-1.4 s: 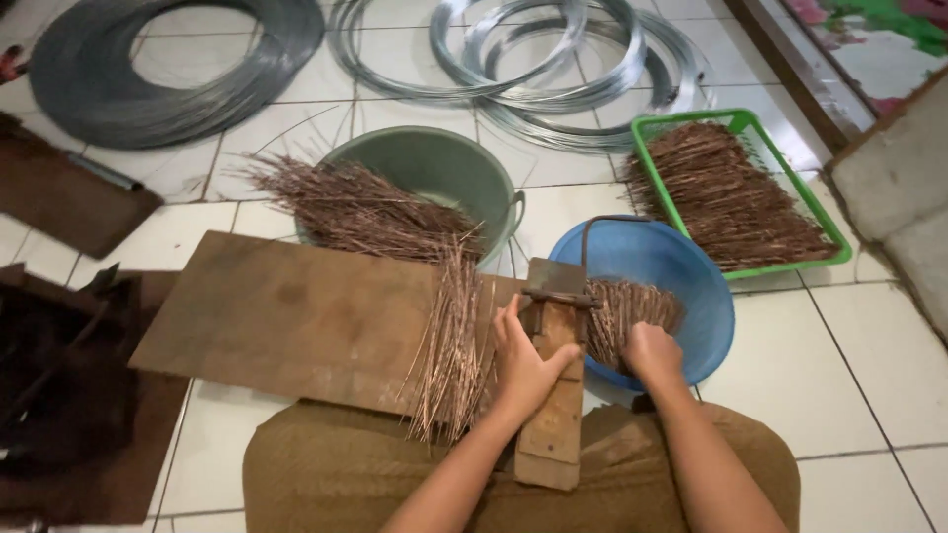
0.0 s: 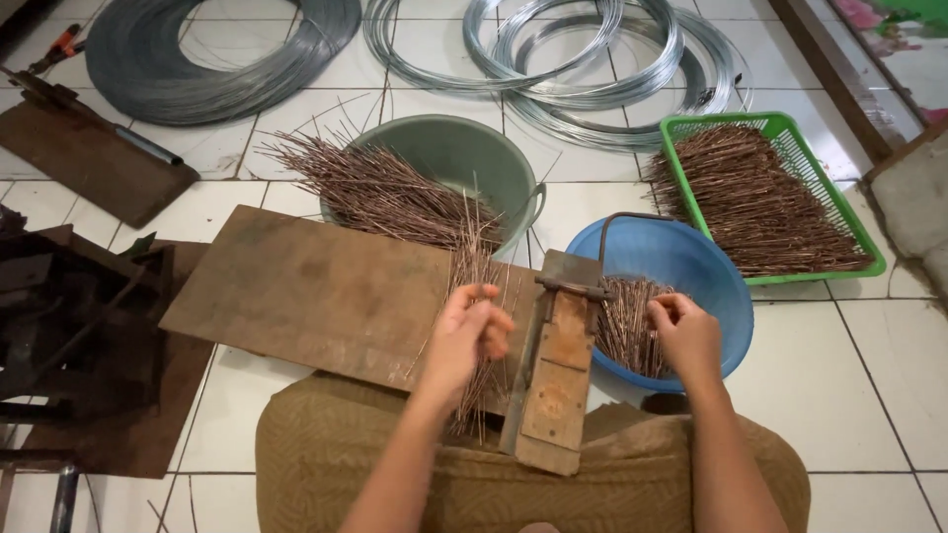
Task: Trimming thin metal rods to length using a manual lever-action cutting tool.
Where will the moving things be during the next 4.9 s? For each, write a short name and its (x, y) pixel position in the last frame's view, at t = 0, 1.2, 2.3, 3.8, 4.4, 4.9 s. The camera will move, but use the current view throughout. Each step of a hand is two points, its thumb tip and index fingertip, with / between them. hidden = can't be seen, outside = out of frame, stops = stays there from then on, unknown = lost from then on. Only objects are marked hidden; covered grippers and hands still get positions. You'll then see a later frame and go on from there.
small bunch of thin copper-colored rods: (478, 274) (622, 275) (600, 167) (582, 256) stops
bent metal lever of the cutting tool: (606, 224) (606, 224) (606, 224) (606, 224) (606, 225) (626, 193)
left hand: (483, 303)/(494, 293) (616, 298)/(636, 277) (611, 165)/(608, 156) (575, 317)/(539, 273) (571, 328)/(530, 290) (566, 326)/(526, 288)
right hand: (648, 307)/(648, 306) (579, 354)/(578, 333) (577, 245)/(577, 242) (582, 238)/(580, 232) (608, 223)/(632, 201) (625, 159)/(658, 152)

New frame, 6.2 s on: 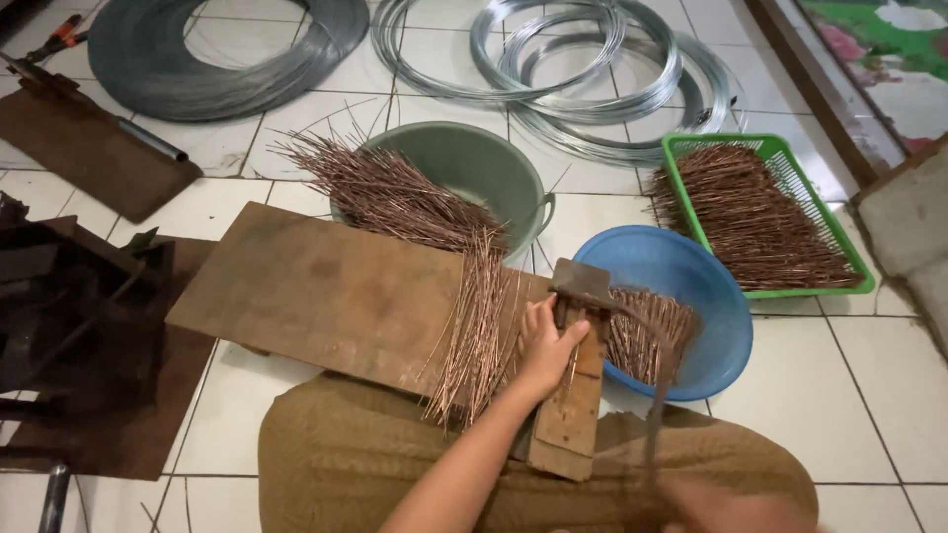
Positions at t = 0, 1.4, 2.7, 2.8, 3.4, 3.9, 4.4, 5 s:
bent metal lever of the cutting tool: (665, 363) (612, 238) stops
left hand: (589, 326)/(558, 300) (586, 323)/(550, 299) (570, 319)/(556, 308) (573, 319)/(558, 307) (552, 331)/(541, 309) (471, 339)/(464, 343) (495, 334)/(472, 344) (477, 333)/(470, 336)
right hand: (838, 527)/(823, 452) (598, 357)/(600, 377) (619, 352)/(628, 357) (612, 355)/(617, 356) (619, 336)/(623, 335) (634, 323)/(633, 320) stops

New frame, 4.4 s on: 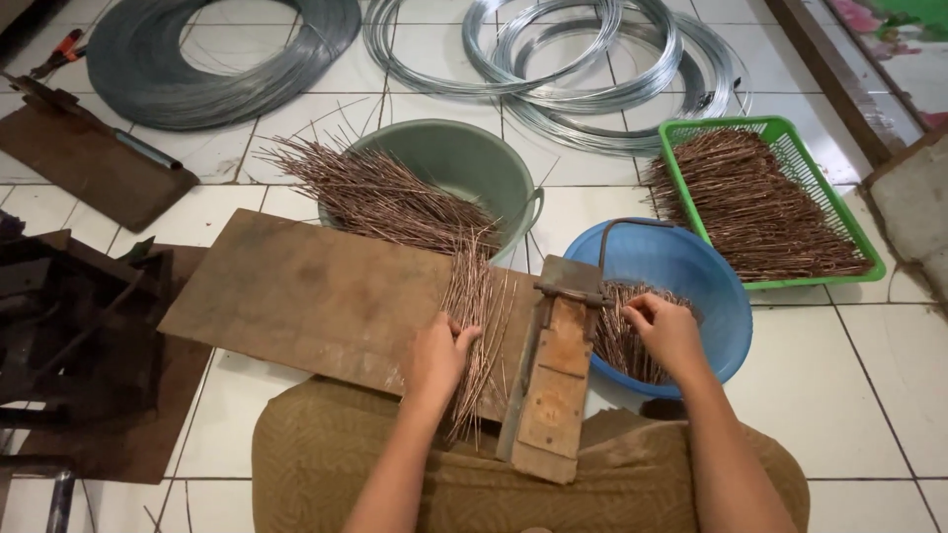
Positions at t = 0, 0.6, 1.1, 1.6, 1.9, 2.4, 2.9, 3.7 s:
small bunch of thin copper-colored rods: hidden hidden (484, 269) (559, 261) (556, 261) (573, 264) (614, 266) (607, 194)
left hand: (482, 329)/(460, 340) (462, 329)/(457, 332) (475, 295)/(496, 285) (566, 280)/(580, 277) (561, 273)/(569, 267) (576, 274)/(592, 266) (612, 278)/(623, 274) (615, 186)/(623, 180)
right hand: (626, 314)/(624, 311) (627, 315)/(624, 311) (633, 303)/(630, 299) (639, 297)/(637, 295) (595, 322)/(569, 334) (579, 345)/(576, 341) (582, 319)/(581, 315) (585, 234)/(579, 238)

